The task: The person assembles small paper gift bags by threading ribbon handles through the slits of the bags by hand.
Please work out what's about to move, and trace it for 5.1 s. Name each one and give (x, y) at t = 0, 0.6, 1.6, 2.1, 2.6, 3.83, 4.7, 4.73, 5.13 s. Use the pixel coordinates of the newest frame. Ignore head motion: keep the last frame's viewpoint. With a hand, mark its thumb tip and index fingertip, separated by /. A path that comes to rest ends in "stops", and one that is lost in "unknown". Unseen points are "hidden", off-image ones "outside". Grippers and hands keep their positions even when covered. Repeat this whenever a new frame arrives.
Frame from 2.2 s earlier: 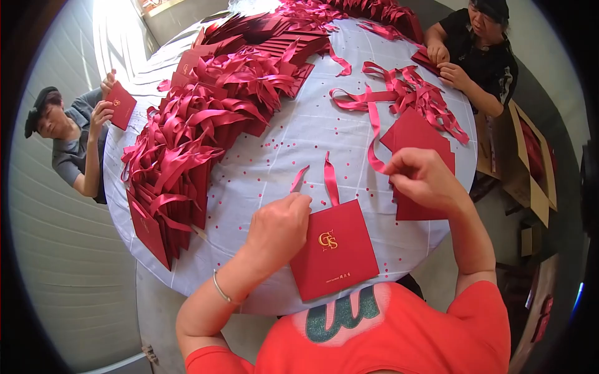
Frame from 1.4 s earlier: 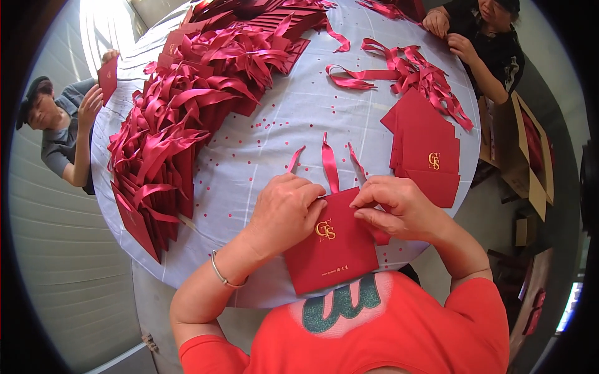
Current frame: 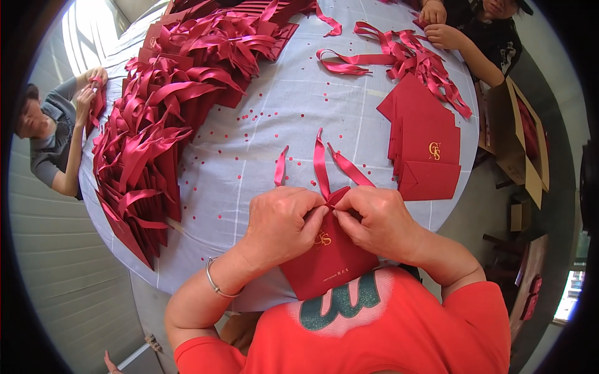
pink satin ribbon: (354, 172) (351, 170) (370, 240) (364, 204) (359, 211) (331, 255) (353, 183) (354, 184) (361, 210)
left hand: (322, 208)/(318, 205) (325, 211)/(321, 210) (330, 217)/(324, 217) (329, 213)/(326, 210) (331, 214)/(326, 210) (326, 208)/(320, 203) (332, 212)/(317, 210) (333, 212)/(317, 209) (336, 207)/(317, 209)
right hand: (338, 212)/(345, 209) (337, 214)/(343, 207) (329, 204)/(332, 201) (318, 130)/(323, 128) (359, 178)/(367, 169) (379, 280)/(366, 271) (363, 167)/(371, 161) (364, 171)/(371, 162) (391, 212)/(397, 173)

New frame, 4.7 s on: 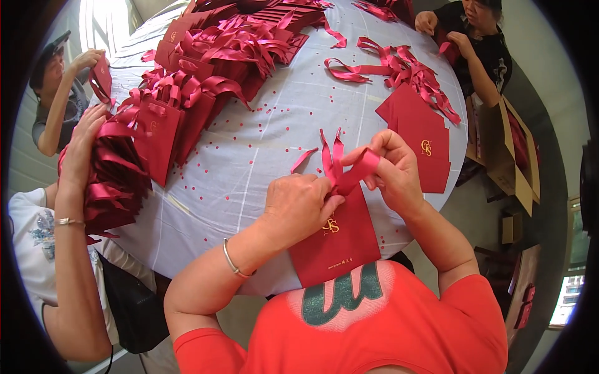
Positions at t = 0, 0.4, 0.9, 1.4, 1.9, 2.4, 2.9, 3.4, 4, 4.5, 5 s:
pink satin ribbon: (358, 168) (368, 179) (340, 160) (344, 161) (339, 162) (341, 163) (342, 164) (338, 158) (351, 203) (346, 220) (332, 227)
left hand: (336, 199)/(321, 196) (339, 194)/(322, 196) (320, 197)/(323, 188) (296, 204)/(307, 200) (299, 208)/(305, 212) (299, 207)/(305, 212) (303, 208)/(308, 212) (300, 212)/(307, 214) (305, 224)/(305, 212) (301, 221)/(310, 213) (302, 224)/(311, 206)
right hand: (367, 157)/(372, 150) (392, 181)/(396, 147) (337, 193)/(337, 184) (341, 191)/(339, 183) (336, 214)/(328, 204) (323, 216)/(325, 212) (321, 218)/(325, 218) (315, 222)/(313, 210) (305, 214)/(297, 210) (302, 208)/(298, 189) (297, 160)/(300, 151)

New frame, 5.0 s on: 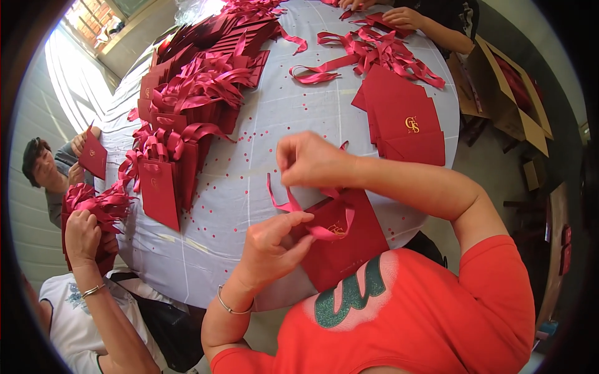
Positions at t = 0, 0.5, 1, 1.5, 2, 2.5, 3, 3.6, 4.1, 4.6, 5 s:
red paper gift bag: (341, 239) (340, 230) (336, 235) (278, 119) (271, 89) stops
pink satin ribbon: (333, 232) (321, 208) (315, 214) (273, 93) (275, 59) stops
pink satin ribbon: hidden hidden hidden hidden hidden hidden (308, 80) (303, 53) (355, 7) (397, 66) (408, 73)
left hand: (305, 236)/(308, 218) (299, 227)/(292, 217) (295, 211)/(291, 215) (227, 180)/(239, 173) (257, 187)/(258, 180) (266, 201)/(261, 191) (296, 173)/(291, 163) (295, 137)/(284, 129) (298, 138)/(287, 131) (336, 151)/(333, 134) (398, 118)/(402, 101)
right hand: (286, 177)/(286, 167) (312, 146)/(319, 137) (332, 199)/(334, 189) (317, 91)/(306, 79) (291, 63)/(289, 58) (309, 43)/(309, 34) (319, 78)/(317, 76) (318, 40)/(318, 40) outside (431, 71)/(424, 60) (439, 96)/(439, 96)

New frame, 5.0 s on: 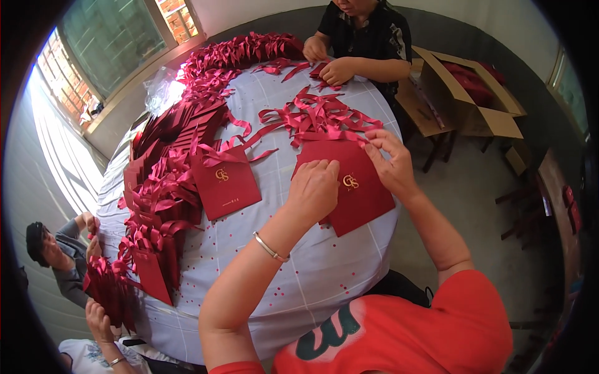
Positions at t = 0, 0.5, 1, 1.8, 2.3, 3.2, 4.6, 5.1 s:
red paper gift bag: (354, 190) (354, 204) (356, 205) (285, 290) (287, 301) (285, 299) (291, 303) (296, 304)
pink satin ribbon: (332, 137) (342, 136) (345, 135) (345, 173) (318, 199) (323, 222) (316, 259) (320, 261)
left hand: (333, 182)/(334, 165) (344, 188)/(341, 178) (348, 175)/(343, 164) (273, 264)/(276, 260) (264, 274)/(272, 275) (270, 276)/(278, 273) (278, 283)/(272, 279) (281, 288)/(275, 285)
right hand: (367, 148)/(368, 147) (368, 162)/(370, 160) (368, 162)/(369, 160) (303, 215)/(300, 207) (289, 258)/(285, 255) (286, 271)/(277, 270) (278, 272)/(286, 264) (282, 280)/(289, 279)

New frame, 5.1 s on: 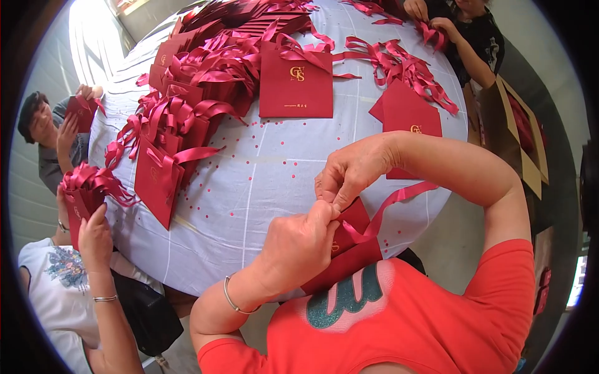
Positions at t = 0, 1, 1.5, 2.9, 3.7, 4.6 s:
red paper gift bag: (341, 247) (329, 245) stops
pink satin ribbon: (384, 208) (358, 230) (363, 211) (346, 208) (310, 189) (312, 184)
left hand: (330, 223)/(329, 218) (318, 205)/(316, 201) (326, 204)/(324, 201) (299, 207)/(301, 197) (290, 224)/(300, 220) (292, 224)/(300, 220)
right hand: (334, 214)/(339, 215) (344, 204)/(351, 194) (388, 216)/(380, 208) (325, 193)/(329, 188) (323, 208)/(320, 202) (305, 225)/(306, 217)

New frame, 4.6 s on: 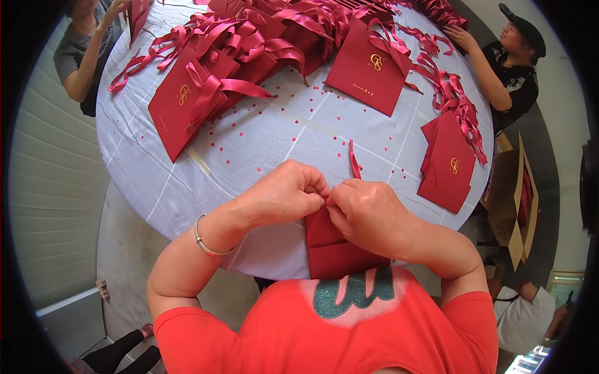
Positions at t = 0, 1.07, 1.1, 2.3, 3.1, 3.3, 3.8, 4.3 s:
red paper gift bag: (346, 238) (356, 236) (356, 236) (355, 234) (321, 228) (292, 229) stops
pink satin ribbon: (356, 170) (361, 242) (361, 242) (351, 226) (330, 202) (307, 207) (312, 212) (311, 213)
left hand: (317, 202)/(326, 202) (318, 209)/(335, 211) (318, 209)/(335, 211) (316, 217)/(324, 202) (296, 182)/(313, 176) (288, 172)/(302, 169) (286, 214)/(291, 173) (288, 215)/(292, 171)
right hand: (332, 209)/(336, 201) (328, 211)/(315, 200) (328, 211)/(315, 199) (332, 144)/(335, 135) (370, 194)/(368, 193) (364, 210)/(361, 207) (368, 174)/(366, 169) (366, 168)/(365, 165)

